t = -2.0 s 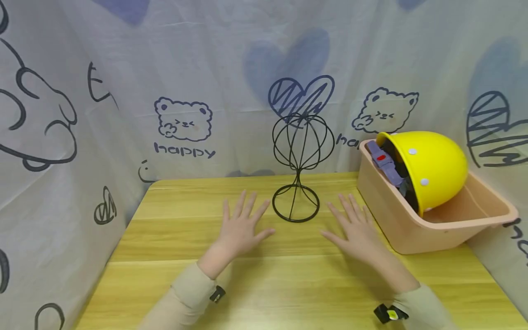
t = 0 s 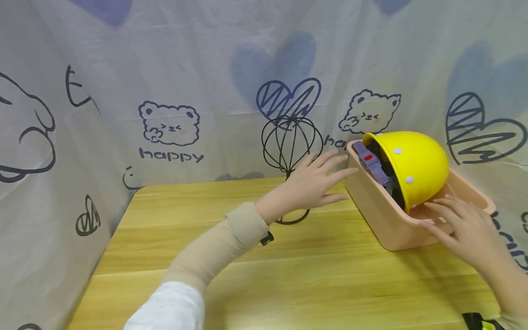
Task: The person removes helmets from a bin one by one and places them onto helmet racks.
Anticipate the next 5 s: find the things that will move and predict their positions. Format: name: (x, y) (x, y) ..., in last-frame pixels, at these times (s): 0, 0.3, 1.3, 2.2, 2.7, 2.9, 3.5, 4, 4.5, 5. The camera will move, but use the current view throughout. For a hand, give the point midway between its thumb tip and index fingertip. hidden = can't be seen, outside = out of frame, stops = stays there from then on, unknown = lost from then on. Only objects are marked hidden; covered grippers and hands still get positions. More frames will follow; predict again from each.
yellow safety helmet: (407, 171) (407, 171) (407, 171) (407, 171) (410, 170) (413, 172) (420, 176) (417, 168) (415, 159) (413, 148)
left hand: (345, 182) (358, 182) (368, 165) (368, 154) (368, 155) (373, 160) (385, 173) (388, 178) (387, 171) (384, 162)
right hand: (413, 212) (418, 216) (422, 218) stops

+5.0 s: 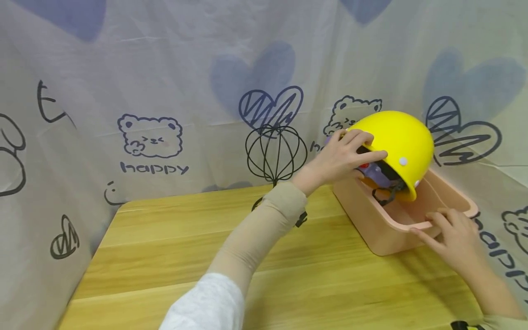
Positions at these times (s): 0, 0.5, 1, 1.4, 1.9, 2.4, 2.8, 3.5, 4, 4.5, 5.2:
yellow safety helmet: (392, 153) (386, 143) (376, 132) (368, 127) (355, 121) (338, 105) (322, 93) (297, 95) (285, 105) (277, 118) (278, 135)
left hand: (367, 167) (361, 159) (351, 152) (344, 148) (330, 143) (315, 131) (300, 123) (276, 127) (266, 137) (259, 150) (260, 165)

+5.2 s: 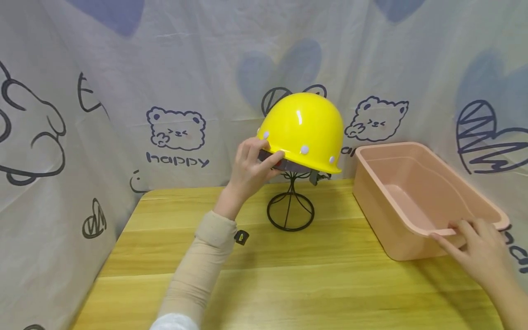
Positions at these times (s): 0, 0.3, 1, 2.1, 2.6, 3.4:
yellow safety helmet: (301, 133) (300, 135) (299, 139) (298, 143) stops
left hand: (281, 162) (279, 165) (273, 176) (272, 188) (272, 194) (270, 195)

